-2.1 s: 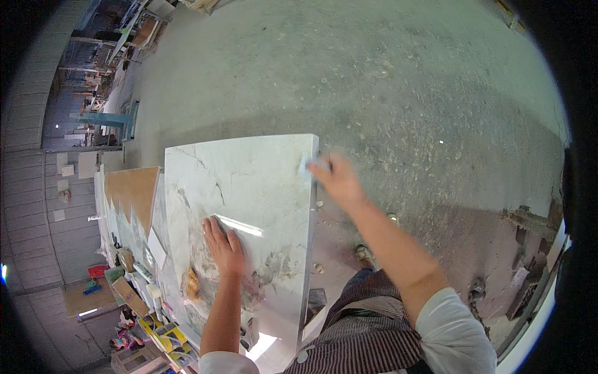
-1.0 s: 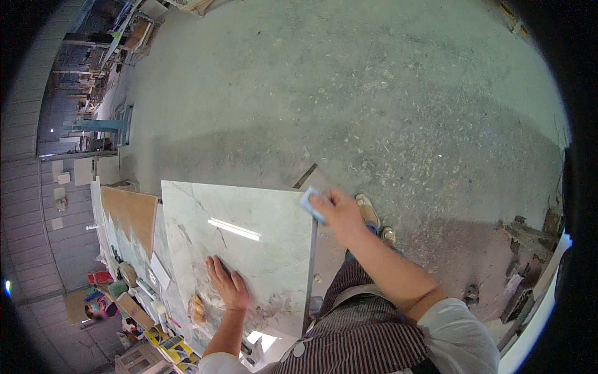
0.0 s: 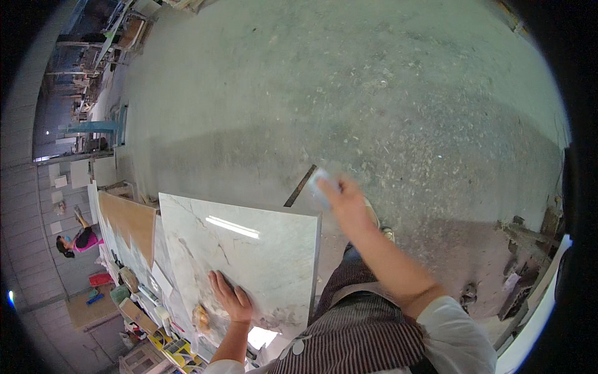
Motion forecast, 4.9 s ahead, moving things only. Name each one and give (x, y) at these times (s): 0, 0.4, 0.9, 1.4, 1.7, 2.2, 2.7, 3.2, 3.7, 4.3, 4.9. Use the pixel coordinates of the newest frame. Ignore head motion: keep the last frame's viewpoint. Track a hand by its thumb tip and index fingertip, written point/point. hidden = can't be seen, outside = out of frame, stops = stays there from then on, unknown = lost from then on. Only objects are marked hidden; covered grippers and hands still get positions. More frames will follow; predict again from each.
small blue sanding pad: (322, 187) (321, 225) (317, 227) (331, 217) (320, 220) (320, 236) (320, 235) (319, 235) (317, 231) (321, 218) (303, 225)
right hand: (317, 194)/(327, 205) (319, 211)/(325, 227) (317, 211)/(327, 229) (329, 208)/(336, 226) (318, 206)/(329, 224) (321, 219)/(331, 236) (321, 219)/(329, 235) (321, 219)/(328, 236) (319, 217)/(326, 235) (315, 212)/(327, 223) (291, 235)/(304, 219)

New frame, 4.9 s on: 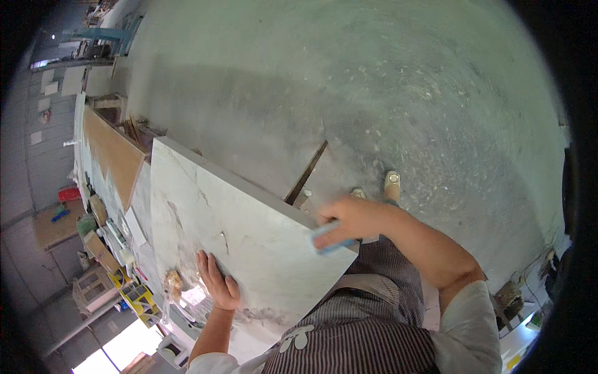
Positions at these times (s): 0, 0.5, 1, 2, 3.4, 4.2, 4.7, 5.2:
small blue sanding pad: (330, 238) (354, 243) (182, 145) (199, 153) (192, 133) (213, 135) (283, 140) (362, 162)
left hand: (229, 276)/(210, 256) (229, 263)/(210, 247) (225, 218)/(193, 204) (224, 216)/(196, 202) (308, 204)/(268, 219) (284, 297)/(297, 315) (291, 273)/(274, 285) (300, 275)/(276, 280)
right hand: (315, 248)/(329, 229) (341, 253)/(357, 230) (179, 157)/(198, 147) (190, 155)/(212, 149) (185, 139)/(190, 128) (209, 141)/(213, 128) (275, 143)/(286, 131) (351, 169)/(363, 162)

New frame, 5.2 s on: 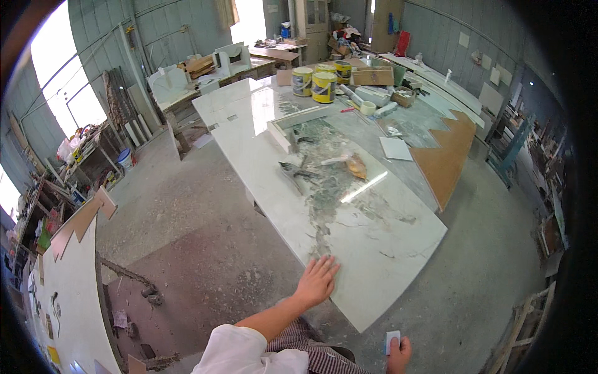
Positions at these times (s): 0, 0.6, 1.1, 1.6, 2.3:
small blue sanding pad: (393, 342) (342, 278) (337, 269) (302, 269) outside
left hand: (333, 281)/(337, 263) (249, 163)/(244, 152) (224, 138)/(215, 144) (228, 148)/(225, 152) (329, 268)/(322, 269)
right hand: (395, 337)/(391, 342) (341, 271)/(346, 279) (334, 259)/(339, 269) (299, 265)/(303, 276) outside

